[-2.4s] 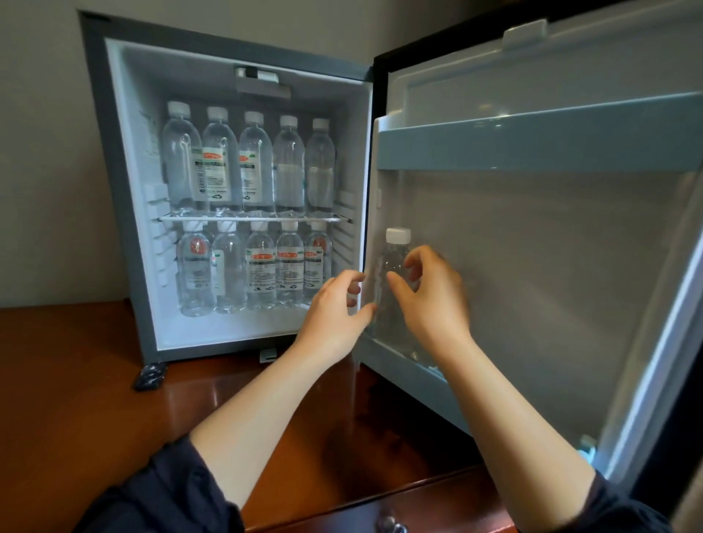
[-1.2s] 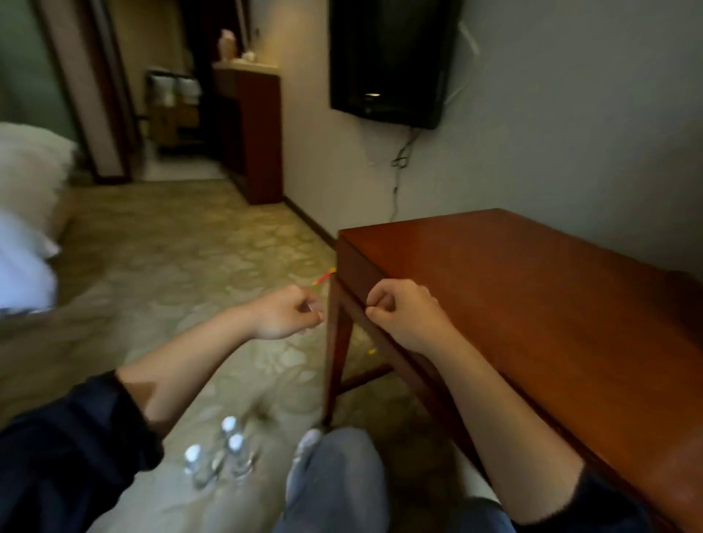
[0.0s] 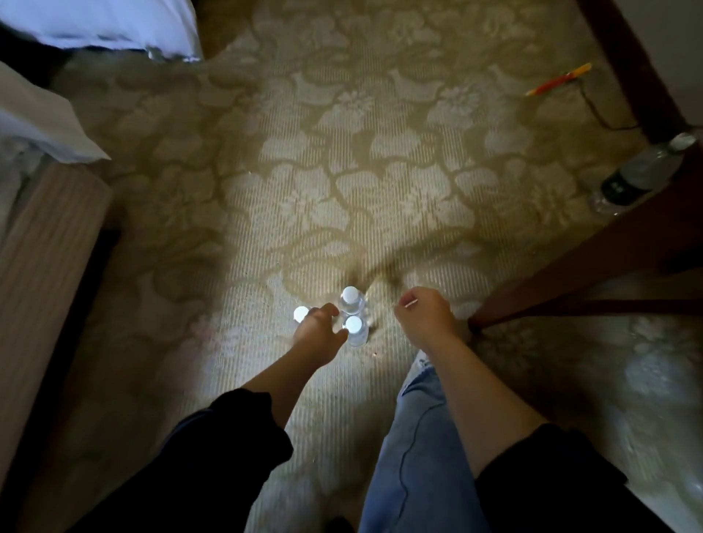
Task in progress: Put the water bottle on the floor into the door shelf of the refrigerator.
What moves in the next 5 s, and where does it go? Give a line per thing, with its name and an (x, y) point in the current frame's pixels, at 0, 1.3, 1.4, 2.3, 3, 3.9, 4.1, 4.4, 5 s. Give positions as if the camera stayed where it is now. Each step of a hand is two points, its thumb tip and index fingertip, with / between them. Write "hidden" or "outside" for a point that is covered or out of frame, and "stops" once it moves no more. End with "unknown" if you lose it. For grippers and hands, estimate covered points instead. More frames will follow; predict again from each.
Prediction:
clear water bottle with white cap: (356, 331) (382, 312) (402, 318) hidden hidden hidden hidden hidden hidden
left hand: (345, 328)/(334, 311) (392, 281)/(394, 272) (412, 276)/(424, 258) unknown
right hand: (397, 306)/(396, 304) (424, 345)/(442, 288) (433, 356)/(466, 263) unknown

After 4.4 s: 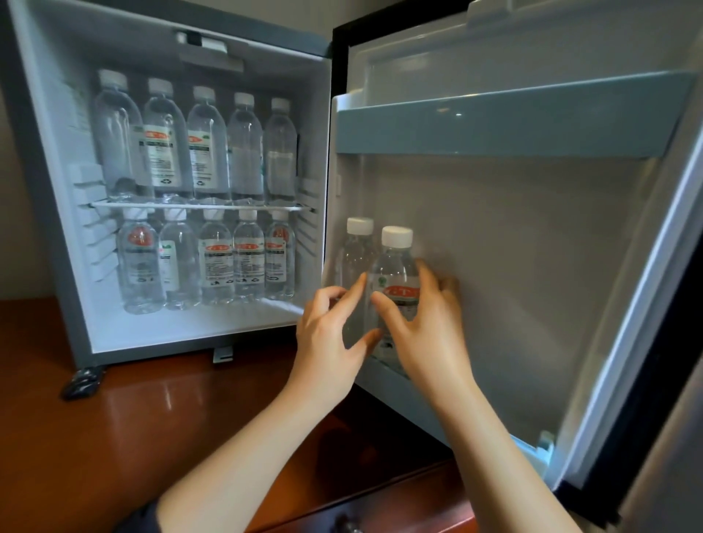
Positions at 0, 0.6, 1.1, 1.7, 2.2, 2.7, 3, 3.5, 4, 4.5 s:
clear water bottle with white cap: (392, 302) (393, 287) stops
left hand: (379, 331)/(357, 268) (190, 393)/(206, 384) outside unknown
right hand: (376, 290)/(411, 254) (207, 336)/(216, 343) outside unknown

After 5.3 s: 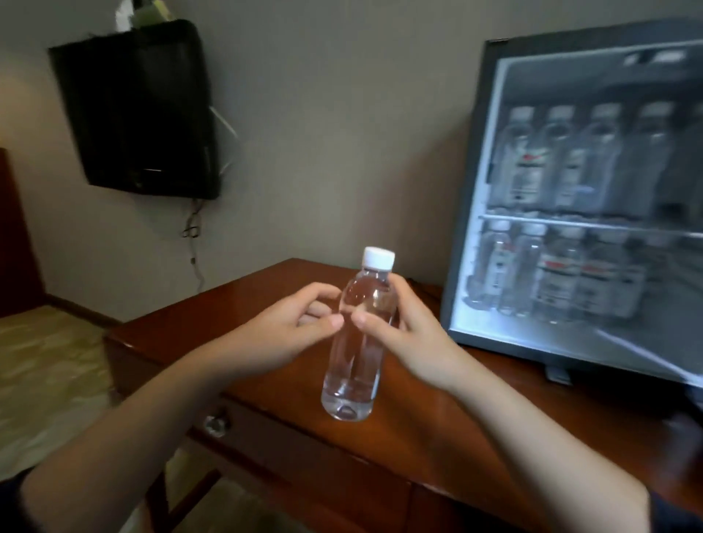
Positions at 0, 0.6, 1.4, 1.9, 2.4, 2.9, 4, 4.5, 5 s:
clear water bottle with white cap: (360, 336) outside outside outside outside outside hidden hidden hidden
left hand: (344, 320)/(354, 297) outside outside outside outside outside (259, 409)/(258, 409) outside outside
right hand: (349, 314)/(358, 277) outside outside outside outside outside (278, 393)/(277, 389) (33, 515)/(29, 518) outside

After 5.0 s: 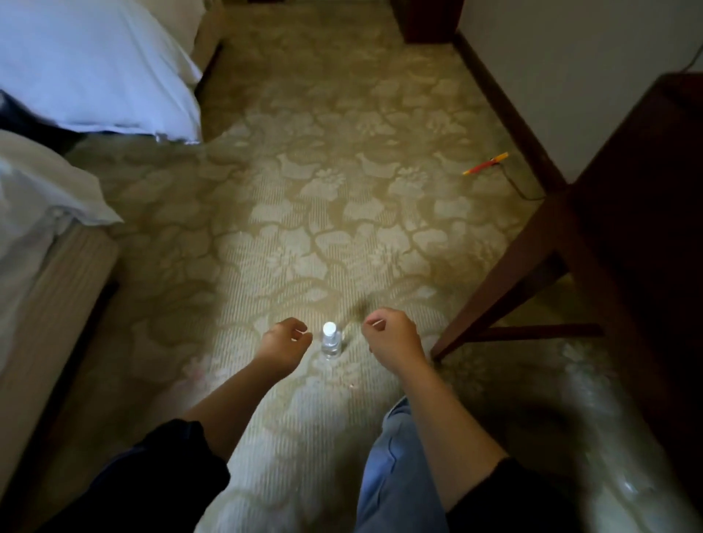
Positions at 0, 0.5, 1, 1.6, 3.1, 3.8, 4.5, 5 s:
clear water bottle with white cap: (331, 340) (331, 340) (336, 339) (347, 319) hidden hidden hidden hidden
left hand: (309, 331)/(304, 325) (324, 339)/(315, 326) (335, 335)/(329, 322) (346, 300)/(349, 289) unknown
right hand: (369, 328)/(361, 336) (368, 328)/(369, 328) (375, 329)/(374, 329) (373, 314)/(378, 304) unknown

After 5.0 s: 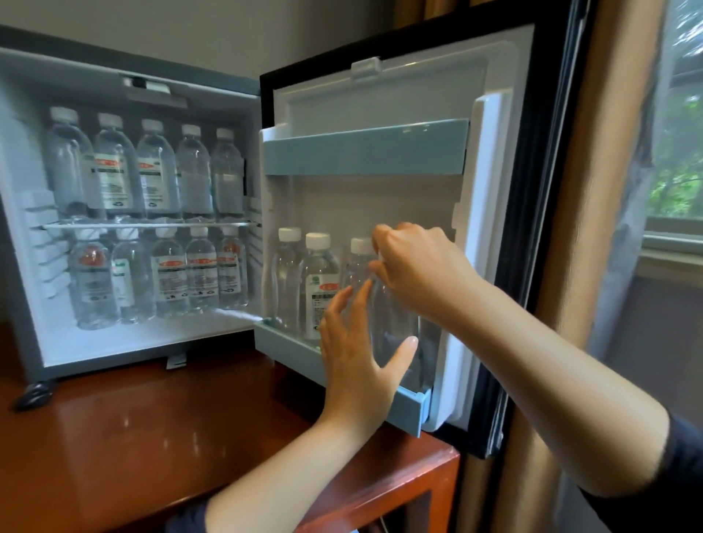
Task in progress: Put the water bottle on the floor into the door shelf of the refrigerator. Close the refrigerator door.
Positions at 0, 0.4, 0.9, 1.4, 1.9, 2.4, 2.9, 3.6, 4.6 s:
clear water bottle with white cap: (395, 324) (409, 314) (409, 314) (409, 314) (409, 314) (409, 314) (409, 314) hidden hidden
mini refrigerator door: (379, 225) (379, 225) (379, 225) (379, 225) (379, 225) (379, 225) (379, 225) (337, 195) (85, 136)
left hand: (419, 339)/(378, 274) (381, 332)/(365, 299) (194, 362)/(191, 350) (61, 259)/(60, 267) (101, 156)/(111, 170) (175, 30)/(193, 49) (321, 51)/(338, 44) (304, 17)/(320, 61) outside
right hand: (368, 254)/(380, 245) (384, 258)/(377, 252) (207, 274)/(205, 269) (117, 239)/(126, 243) (124, 155)/(138, 166) (188, 24)/(196, 35) (343, 28)/(365, 47) (317, 18)/(333, 43) (141, 14)/(168, 28)

